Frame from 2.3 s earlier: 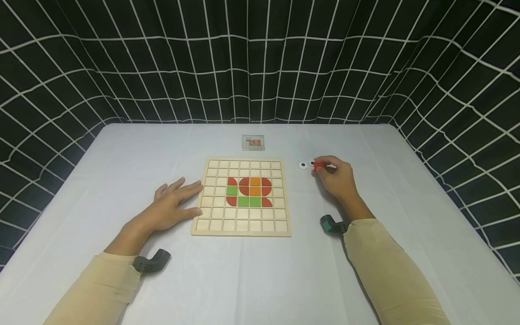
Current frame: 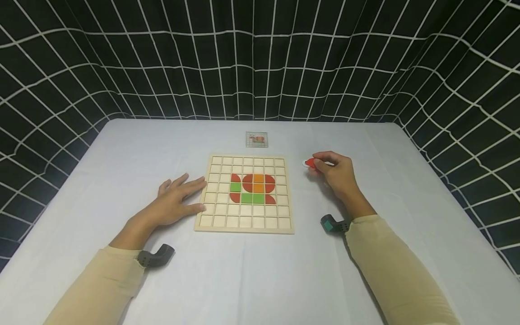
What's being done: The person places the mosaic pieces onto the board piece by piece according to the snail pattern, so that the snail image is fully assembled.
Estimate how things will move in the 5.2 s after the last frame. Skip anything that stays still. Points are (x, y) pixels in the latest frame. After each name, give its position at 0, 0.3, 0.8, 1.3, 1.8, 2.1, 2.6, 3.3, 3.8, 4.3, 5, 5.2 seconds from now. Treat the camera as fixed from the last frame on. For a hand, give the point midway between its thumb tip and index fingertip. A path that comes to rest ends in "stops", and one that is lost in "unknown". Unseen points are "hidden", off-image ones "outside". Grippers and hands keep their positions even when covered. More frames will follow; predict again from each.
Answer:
red quarter-circle tile: (310, 162) (297, 160) (268, 158) (239, 163) (228, 172) (226, 177) stops
right hand: (318, 159) (306, 155) (276, 153) (247, 157) (235, 167) (234, 172) (232, 173) (231, 175) (233, 171) (253, 158) (299, 141) (311, 139)

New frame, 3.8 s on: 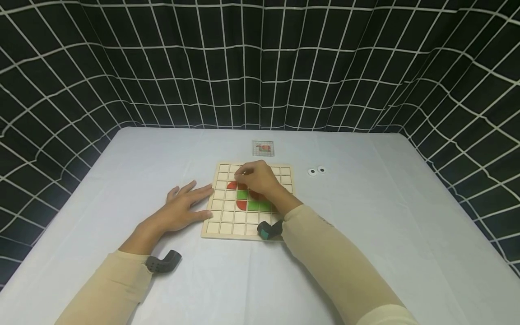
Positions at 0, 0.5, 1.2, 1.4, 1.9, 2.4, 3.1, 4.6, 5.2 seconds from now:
white round eye tile: (322, 170) (322, 170) (322, 170) (322, 170) (322, 170) (322, 170) (322, 170) (324, 171) (319, 158)
right hand: (240, 178) (260, 165) (305, 149) (317, 147) (333, 154) (331, 166) (327, 168) (328, 173) (322, 161)

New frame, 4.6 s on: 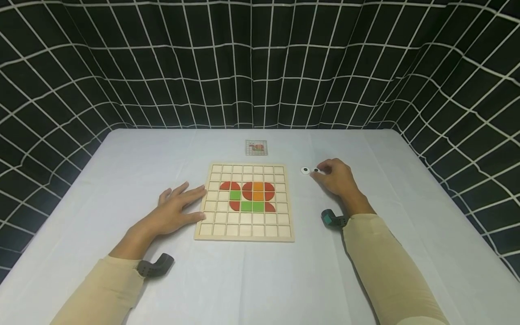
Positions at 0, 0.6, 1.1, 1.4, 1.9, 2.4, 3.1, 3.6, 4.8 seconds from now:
white round eye tile: (316, 170) (311, 157) (277, 154) (262, 156) (245, 159) (236, 166) (234, 175) stops
right hand: (321, 171) (315, 159) (282, 156) (267, 157) (248, 161) (240, 168) (237, 176) (238, 176) (253, 163)

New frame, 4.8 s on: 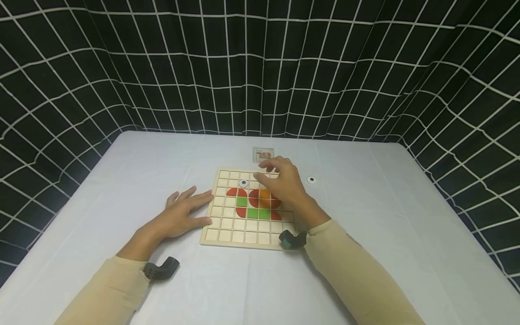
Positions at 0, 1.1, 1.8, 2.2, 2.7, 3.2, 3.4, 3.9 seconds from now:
white round eye tile: (312, 180) (312, 180) (312, 180) (312, 179) (313, 179) (316, 175) (316, 173) (308, 162)
right hand: (262, 170) (315, 160) (319, 172) (318, 178) (316, 180) (320, 176) (321, 173) (312, 162)

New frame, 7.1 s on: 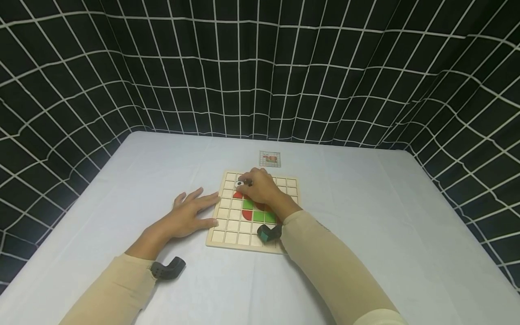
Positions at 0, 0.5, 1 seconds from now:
right hand: (242, 183) (243, 180) (258, 171)

